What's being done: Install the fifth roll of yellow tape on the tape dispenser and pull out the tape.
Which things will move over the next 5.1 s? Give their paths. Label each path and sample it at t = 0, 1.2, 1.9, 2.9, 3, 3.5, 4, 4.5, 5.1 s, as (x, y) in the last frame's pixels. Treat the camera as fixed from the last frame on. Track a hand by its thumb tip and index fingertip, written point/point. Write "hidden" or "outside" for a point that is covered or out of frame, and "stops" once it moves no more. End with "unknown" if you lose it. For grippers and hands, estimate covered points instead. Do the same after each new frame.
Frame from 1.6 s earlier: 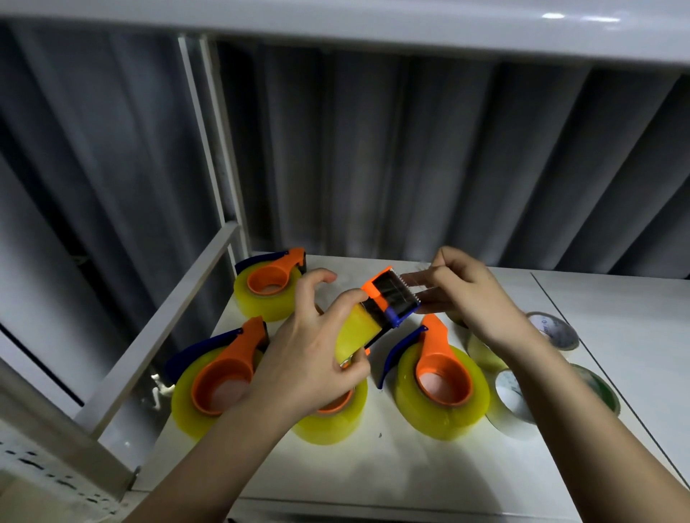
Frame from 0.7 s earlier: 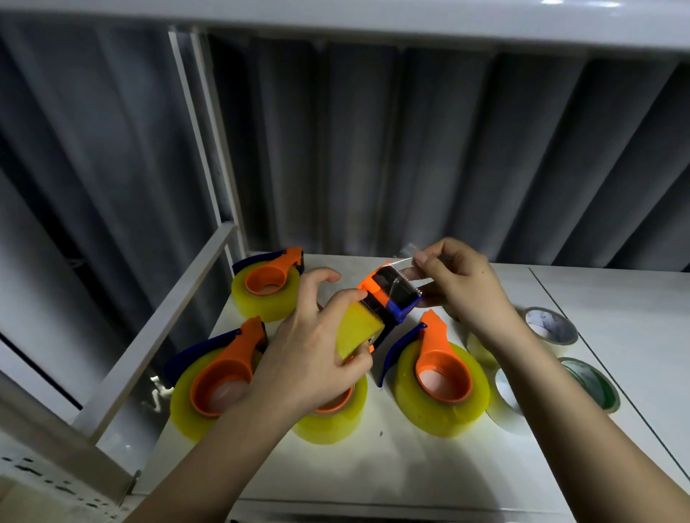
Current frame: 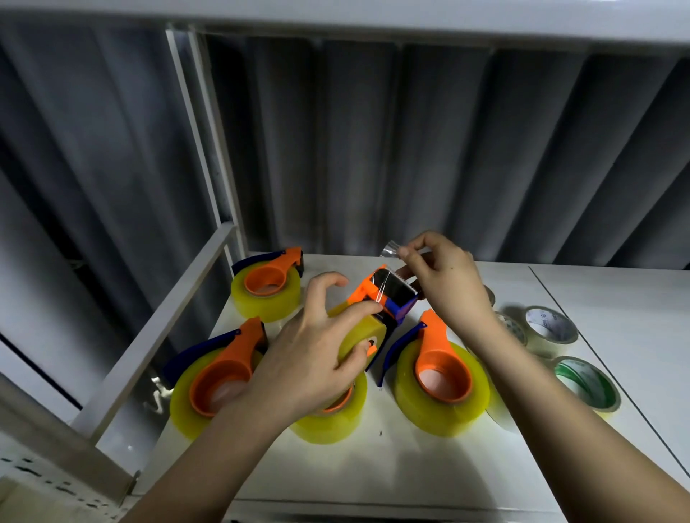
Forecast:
orange and blue tape dispenser with yellow tape roll: (364, 324) (359, 327) (375, 349) (406, 389) (405, 391) (389, 434) stops
left hand: (367, 341)/(381, 302) (366, 343)/(382, 305) (387, 351)/(362, 287) (434, 412)/(403, 335) (433, 416)/(403, 337) (402, 450)/(394, 398) (414, 341)/(419, 347) (439, 331)/(437, 346) (436, 333)/(430, 348)
right hand: (400, 245)/(405, 257) (408, 257)/(405, 266) (427, 258)/(427, 267) (441, 274)/(447, 286) (432, 271)/(438, 286) (428, 309)/(435, 325) (445, 330)/(451, 343) (447, 329)/(448, 339) (456, 330)/(461, 344)

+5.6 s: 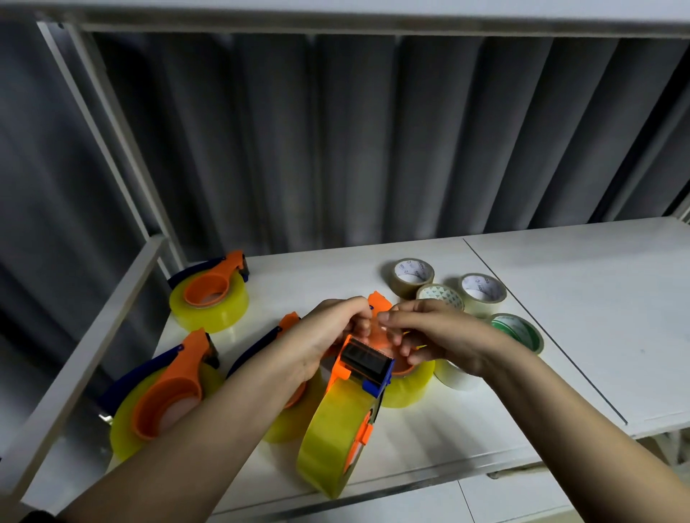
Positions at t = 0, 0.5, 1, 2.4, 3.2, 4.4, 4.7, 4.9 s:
left hand: (372, 310)/(368, 325) (369, 310)/(370, 324) (368, 310)/(363, 320) (376, 314)/(377, 322) (366, 322)/(366, 326) (360, 328)/(357, 330) stops
right hand: (372, 316)/(388, 334) (372, 319)/(380, 326) (383, 289)/(391, 318) (369, 322)/(365, 328) (368, 322)/(373, 330) (364, 337)/(373, 342) stops

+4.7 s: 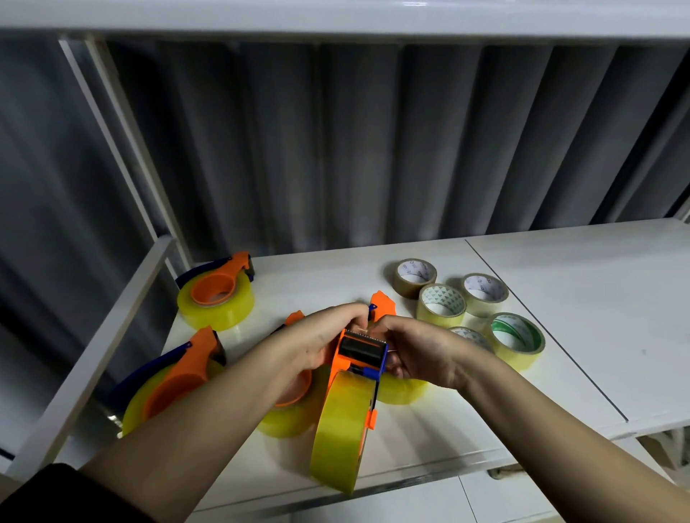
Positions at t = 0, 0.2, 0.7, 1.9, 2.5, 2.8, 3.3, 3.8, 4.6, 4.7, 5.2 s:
orange and blue tape dispenser with yellow tape roll: (348, 409) (349, 408) (349, 405) (349, 403) (353, 395) (352, 394) (356, 383) (349, 327) (292, 250) (297, 258) (299, 270)
left hand: (368, 327)/(361, 327) (366, 330)/(358, 329) (362, 335)/(360, 332) (354, 328)/(360, 324) (336, 369)/(330, 353) (365, 403)/(351, 392) (358, 374)/(347, 362) (349, 313)/(368, 317) (308, 265)/(298, 264) (312, 270)/(304, 270) (308, 281)/(312, 283)
right hand: (370, 334)/(376, 339) (369, 336)/(375, 340) (369, 340)/(366, 335) (385, 330)/(388, 340) (393, 323)/(394, 330) (388, 327)/(373, 320) (413, 296)/(373, 301) (406, 255)/(351, 270) (318, 257)/(319, 252) (324, 263)/(322, 262) (328, 271)/(321, 275)

